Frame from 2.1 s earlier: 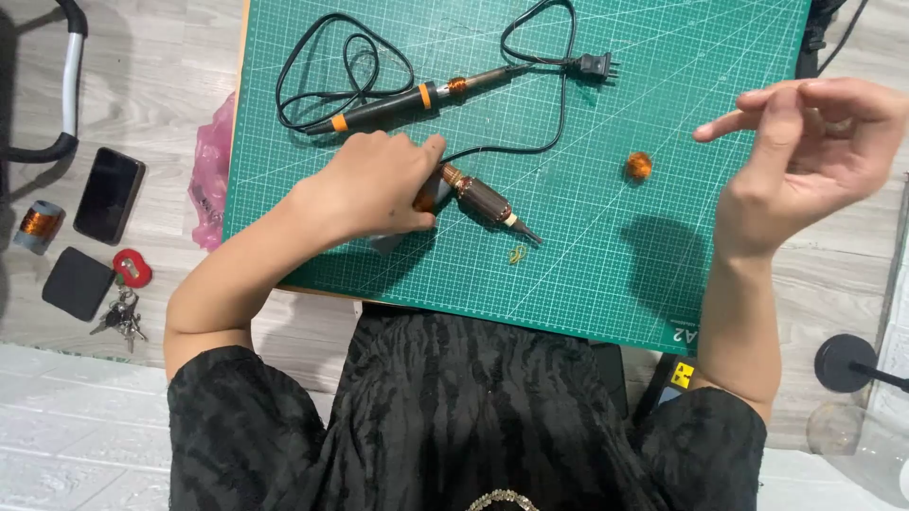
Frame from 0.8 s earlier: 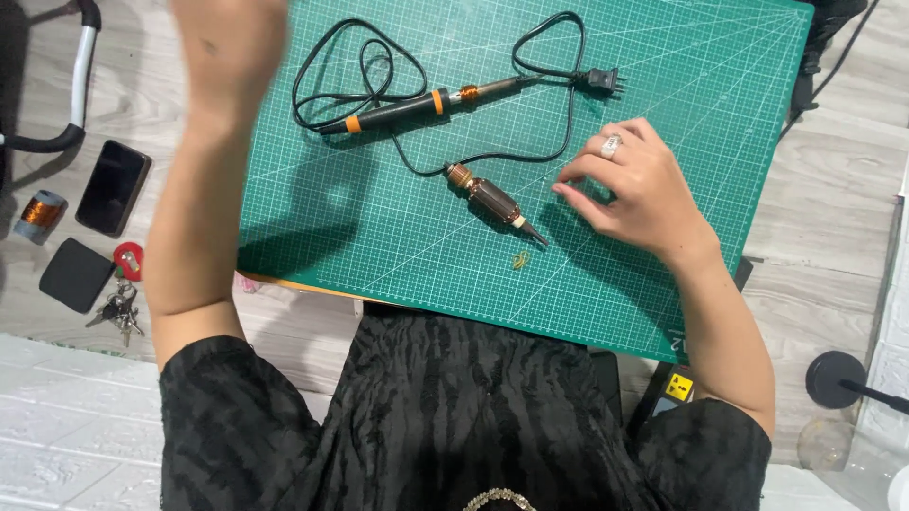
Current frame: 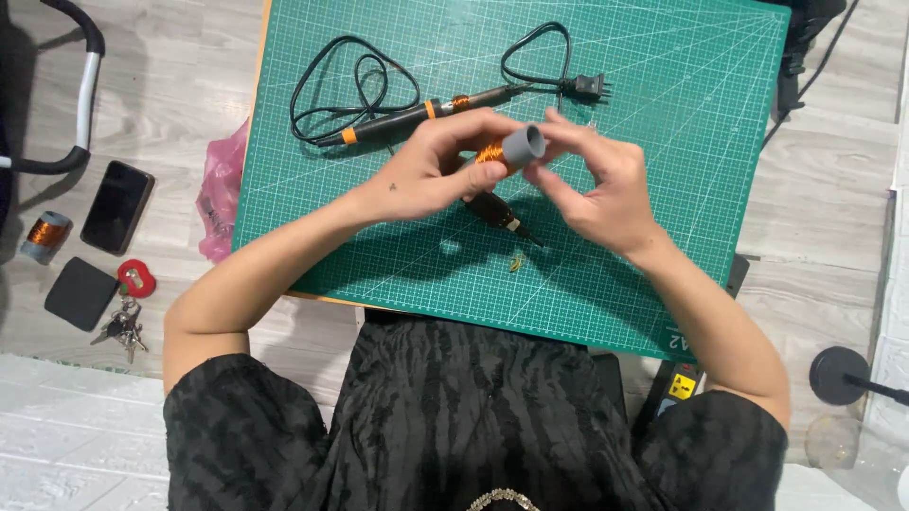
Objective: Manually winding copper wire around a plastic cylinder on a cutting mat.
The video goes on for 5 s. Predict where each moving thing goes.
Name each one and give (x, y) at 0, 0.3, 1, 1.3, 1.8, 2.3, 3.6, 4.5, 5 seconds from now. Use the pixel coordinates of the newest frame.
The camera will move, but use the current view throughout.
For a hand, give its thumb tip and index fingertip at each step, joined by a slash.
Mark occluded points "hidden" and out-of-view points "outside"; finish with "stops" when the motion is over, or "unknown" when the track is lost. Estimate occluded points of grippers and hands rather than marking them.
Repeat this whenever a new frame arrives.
gray plastic tube with copper wire coil: (493, 156) (487, 155) (483, 148) (482, 137) (479, 123) (482, 143) (491, 169) (497, 187) (495, 194)
left hand: (510, 165)/(537, 131) (507, 162)/(532, 124) (504, 167)/(515, 120) (501, 150)/(506, 97) (488, 134)/(496, 85) (502, 159)/(503, 108) (514, 190)/(516, 147) (506, 195)/(503, 177) (511, 204)/(503, 185)
right hand: (527, 166)/(527, 125) (549, 163)/(526, 162) (535, 170)/(518, 168) (549, 169)/(523, 159) (552, 179)/(529, 164) (526, 180)/(522, 159) (533, 181)/(520, 185) (541, 184)/(515, 178) (528, 180)/(524, 181)

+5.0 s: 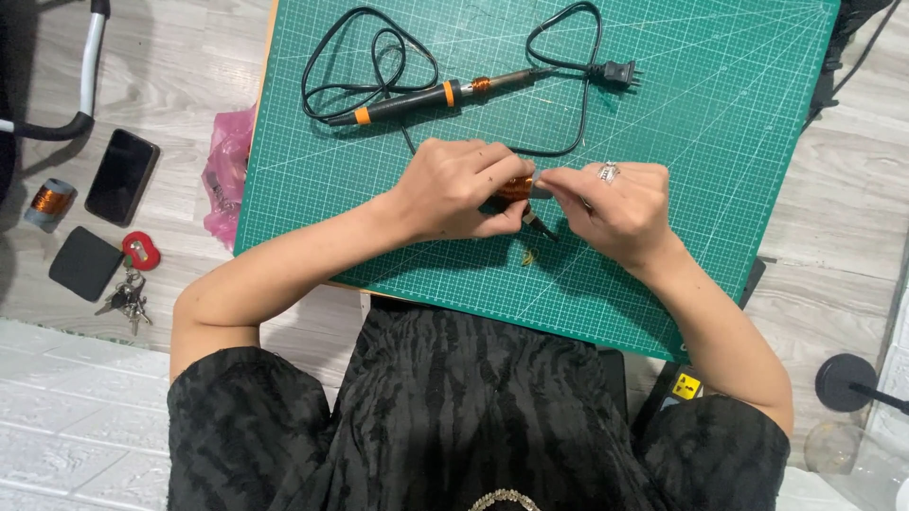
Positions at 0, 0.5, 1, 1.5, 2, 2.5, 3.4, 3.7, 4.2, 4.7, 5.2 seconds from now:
gray plastic tube with copper wire coil: (511, 187) (513, 196) (515, 192) (518, 176) (517, 181) (520, 176) (517, 166) (527, 153) (485, 220) (510, 178) (513, 184)
motor armature with metal shaft: (513, 204) (513, 204) (513, 204) (513, 204) (492, 229) (435, 270) (438, 282) (373, 228) (599, 88) (582, 131) (582, 131)
left hand: (527, 198)/(520, 177) (523, 198)/(522, 179) (528, 201)/(533, 184) (531, 193)/(537, 146) (531, 197)/(528, 163) (532, 188)/(533, 156) (410, 296)/(458, 287) (388, 255)/(407, 237) (592, 121)/(616, 82) (601, 92)/(573, 94) (534, 205)/(530, 168)
right hand: (548, 175)/(543, 175) (550, 173)/(546, 176) (547, 173)/(548, 179) (550, 173)/(555, 177) (550, 167)/(553, 176) (550, 161)/(556, 168) (564, 159)/(571, 165) (575, 147)/(577, 154) (523, 216)/(532, 210) (550, 176)/(563, 173) (551, 177)/(552, 179)

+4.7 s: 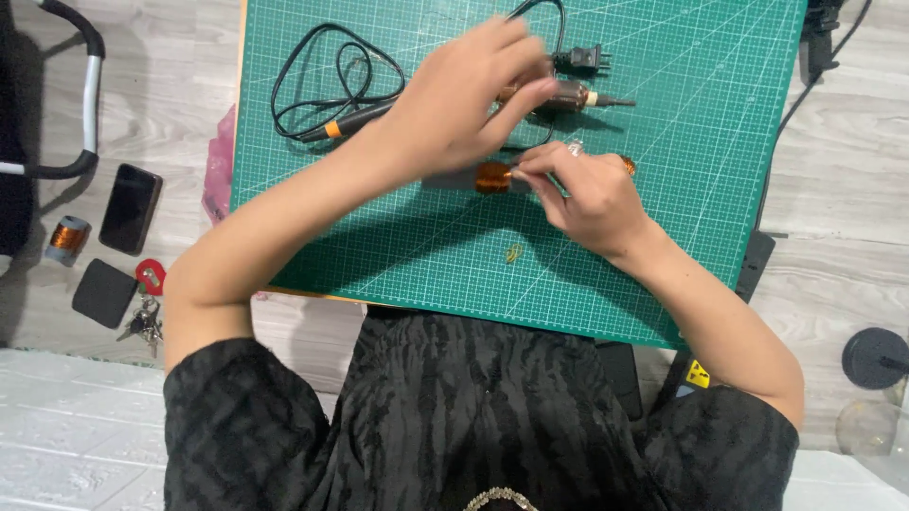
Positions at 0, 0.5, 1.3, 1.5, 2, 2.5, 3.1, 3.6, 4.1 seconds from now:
gray plastic tube with copper wire coil: (479, 177) (483, 183) (483, 184) (484, 196) (486, 207) (483, 215) (465, 189) (470, 169) (484, 190)
left hand: (552, 84)/(526, 89) (504, 203)/(498, 166) (497, 193)/(498, 161) (499, 204)/(502, 178) (491, 207)/(501, 197) (491, 213)/(502, 211) (492, 201)/(484, 176) (484, 172)/(493, 155) (502, 207)/(512, 168)
right hand: (519, 173)/(531, 168) (520, 173)/(521, 175) (513, 168)/(515, 172) (510, 170)/(514, 173) (508, 176)/(511, 176) (502, 185)/(507, 186) (517, 187)/(510, 196) (509, 174)/(502, 177) (514, 168)/(511, 170)

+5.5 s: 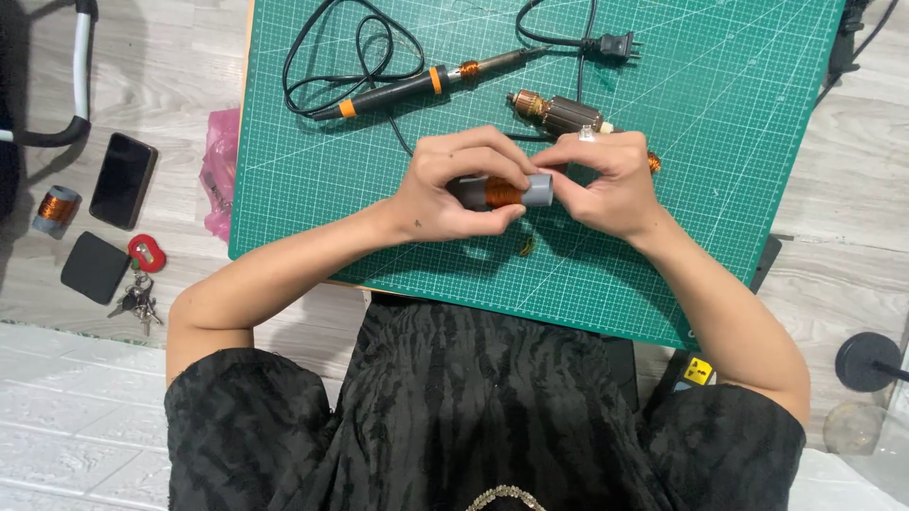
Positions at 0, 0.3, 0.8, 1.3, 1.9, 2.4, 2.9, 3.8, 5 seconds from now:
gray plastic tube with copper wire coil: (501, 192) (504, 161) (495, 139) (498, 165) (499, 177) (503, 199) (503, 200) (496, 167) (500, 166)
left hand: (532, 202)/(531, 190) (508, 160)/(505, 143) (512, 145)/(505, 132) (514, 177)/(527, 151) (516, 188)/(515, 161) (516, 204)/(530, 184) (522, 210)/(520, 200) (522, 187)/(517, 151) (525, 188)/(529, 148)
right hand: (537, 166)/(530, 170) (535, 159)/(529, 167) (538, 163)/(537, 169) (531, 159)/(529, 163) (523, 162)/(526, 163) (522, 164)/(532, 165) (526, 164)/(533, 164) (537, 158)/(535, 157) (522, 153)/(527, 157)

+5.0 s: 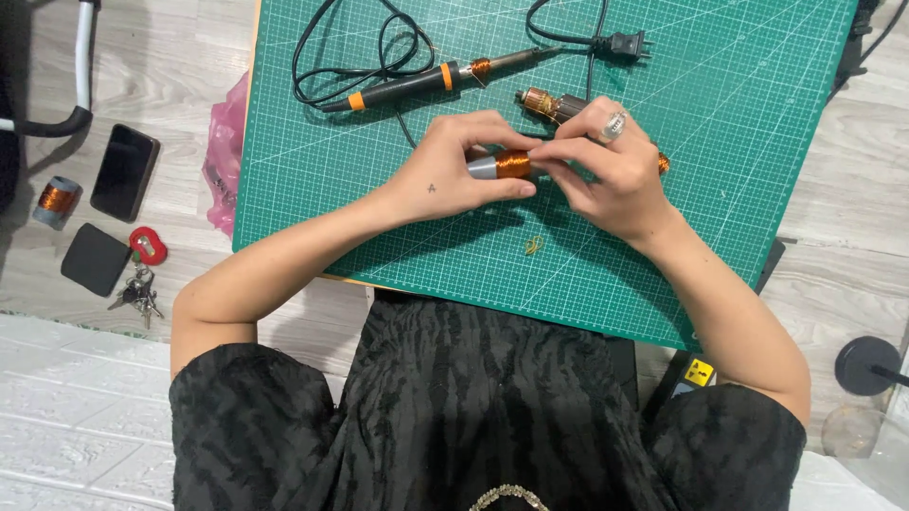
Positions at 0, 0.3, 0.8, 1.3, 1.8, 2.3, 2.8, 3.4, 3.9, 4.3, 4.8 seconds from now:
gray plastic tube with copper wire coil: (508, 165) (508, 172) (505, 186) (505, 187) (522, 278) (484, 149) (490, 126) (500, 164) (509, 171) (509, 171) (512, 195)
black and orange corded soldering iron: (433, 81) (433, 81) (433, 81) (433, 81) (433, 81) (444, 94) stops
left hand: (533, 187)/(538, 147) (527, 181)/(537, 153) (522, 202)/(538, 177) (532, 199)/(536, 181) (521, 300)/(546, 289) (515, 157)/(508, 120) (509, 125)/(503, 105) (523, 172)/(533, 156) (527, 183)/(535, 157) (525, 182)/(530, 151) (527, 210)/(549, 175)
right hand: (532, 152)/(536, 156) (534, 155)/(537, 158) (535, 163)/(537, 170) (528, 157)/(522, 158) (522, 209)/(515, 208) (544, 159)/(536, 159) (530, 169)/(526, 164) (537, 149)/(532, 153) (532, 149)/(530, 151) (540, 144)/(537, 142) (543, 163)/(552, 164)

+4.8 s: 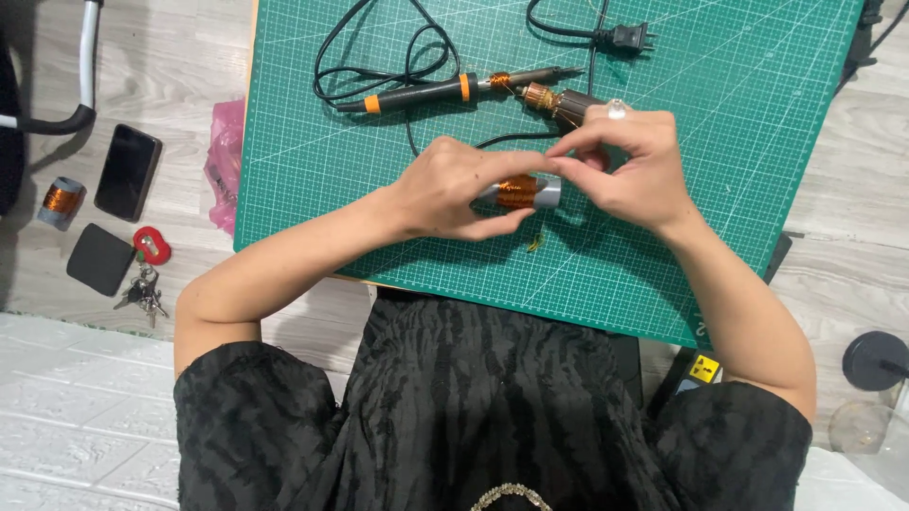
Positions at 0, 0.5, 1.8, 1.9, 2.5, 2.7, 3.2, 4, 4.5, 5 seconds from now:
gray plastic tube with copper wire coil: (513, 192) (510, 175) (511, 195) (510, 195) (513, 199) (509, 195) (503, 151) (507, 164) (508, 178) (512, 183)
left hand: (528, 207)/(550, 171) (538, 190)/(543, 157) (531, 205)/(544, 184) (530, 205)/(540, 186) (529, 209)/(545, 164) (529, 204)/(541, 188) (528, 171)/(527, 140) (524, 158)/(530, 148) (530, 169)/(536, 161) (529, 174)/(532, 166)
right hand: (543, 159)/(553, 161) (539, 163)/(547, 178) (548, 148)/(544, 155) (547, 153)/(544, 157) (558, 151)/(546, 158) (556, 148)/(550, 147) (554, 161)/(547, 158) (550, 159)/(536, 165) (549, 163)/(537, 166) (554, 178)/(541, 175)

